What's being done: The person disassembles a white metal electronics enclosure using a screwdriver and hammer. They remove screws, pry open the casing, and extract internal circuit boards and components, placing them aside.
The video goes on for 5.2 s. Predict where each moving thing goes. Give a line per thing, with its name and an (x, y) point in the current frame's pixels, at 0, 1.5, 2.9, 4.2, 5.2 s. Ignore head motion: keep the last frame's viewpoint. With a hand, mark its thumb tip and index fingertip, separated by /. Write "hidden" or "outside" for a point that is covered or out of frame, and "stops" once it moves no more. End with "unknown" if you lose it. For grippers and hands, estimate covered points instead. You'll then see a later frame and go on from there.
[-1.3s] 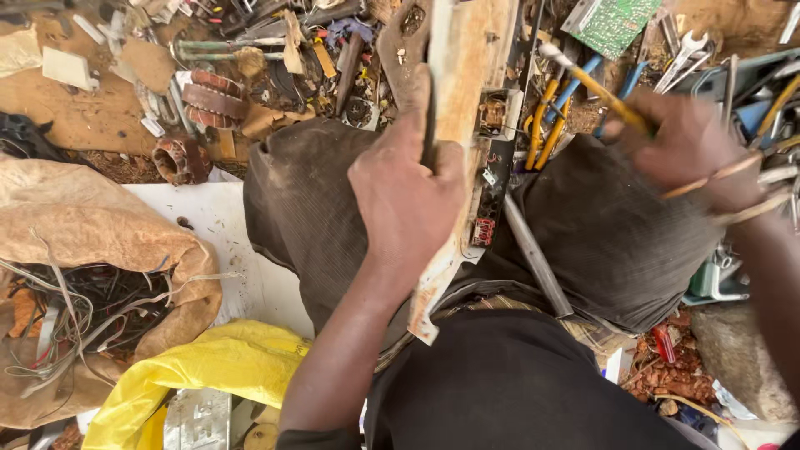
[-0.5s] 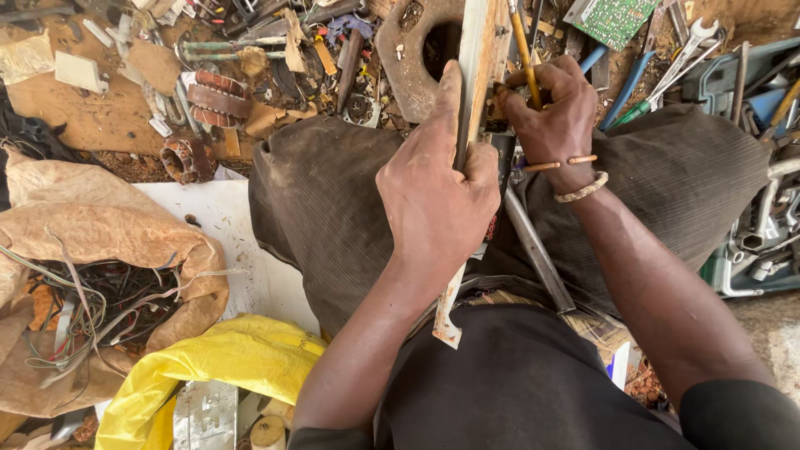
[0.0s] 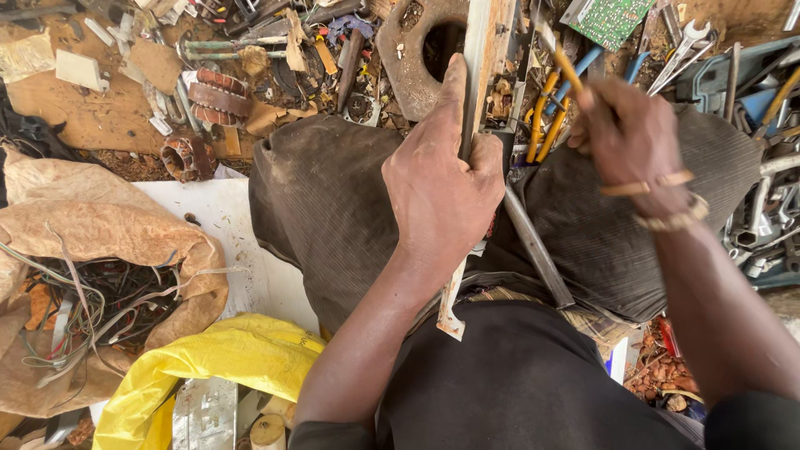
rusty white metal enclosure panel: (482, 125) (472, 127) (478, 127) (464, 121) (476, 127)
green-handled screwdriver with yellow shaft: (598, 115) (645, 93) (649, 108) (573, 158) (634, 132)
left hand: (479, 133)/(449, 60) (469, 137)/(438, 58) (475, 135)/(446, 61) (448, 133)/(422, 62) (472, 132)/(443, 58)
right hand: (592, 84)/(580, 90) (613, 116)/(554, 94) (595, 136)/(556, 94) (568, 161)/(534, 127) (593, 143)/(555, 103)

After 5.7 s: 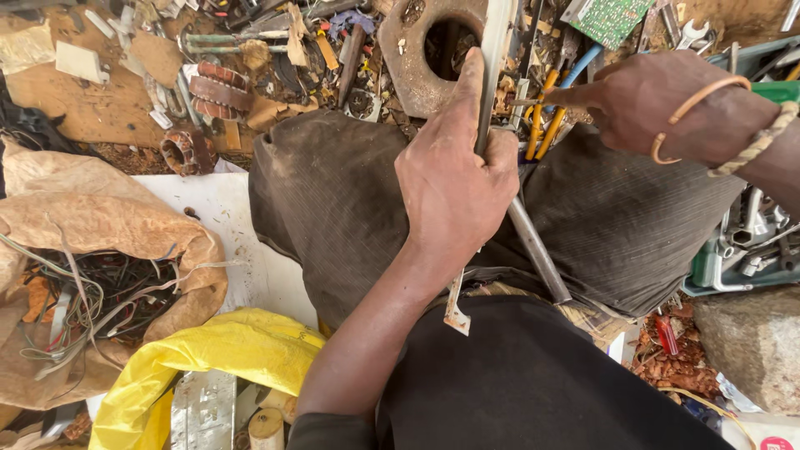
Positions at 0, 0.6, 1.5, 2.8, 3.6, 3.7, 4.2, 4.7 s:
green-handled screwdriver with yellow shaft: (662, 96) (689, 67) (631, 111) (567, 140) (625, 117) (635, 102) (611, 125) (644, 119)
left hand: (491, 125)/(464, 52) (484, 126)/(460, 51) (471, 129)/(444, 50) (481, 131)/(454, 54) (492, 117)/(456, 48) (490, 123)/(457, 50) (474, 126)/(444, 47) (473, 129)/(447, 51)
right hand: (604, 119)/(551, 96) (584, 118)/(521, 116) (589, 120)/(536, 99) (548, 126)/(524, 88) (553, 120)/(511, 89) (542, 113)/(510, 85) (529, 123)/(549, 109) (568, 136)/(525, 102)

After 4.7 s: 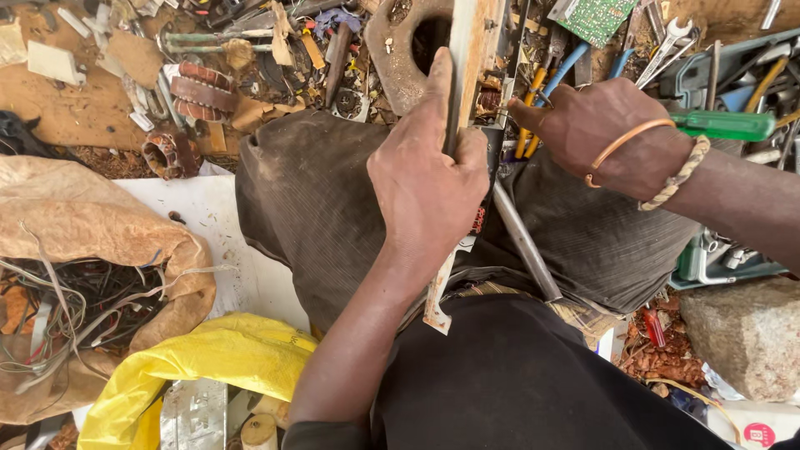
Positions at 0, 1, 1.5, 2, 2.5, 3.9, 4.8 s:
rusty white metal enclosure panel: (469, 115) (479, 115) (474, 119) (487, 118) (483, 118) (396, 90) outside
green-handled screwdriver with yellow shaft: (631, 117) (638, 130) (677, 122) (626, 107) (615, 115) (615, 73) (615, 73)
left hand: (463, 130)/(435, 52) (478, 127)/(450, 43) (473, 137)/(452, 54) (484, 125)/(464, 44) (485, 133)/(465, 51) (313, 94)/(283, 66) (384, 3)/outside
right hand: (557, 135)/(514, 101) (572, 133)/(522, 104) (598, 146)/(566, 129) (562, 128)/(528, 95) (545, 130)/(502, 96) (472, 133)/(472, 140) (516, 52)/outside

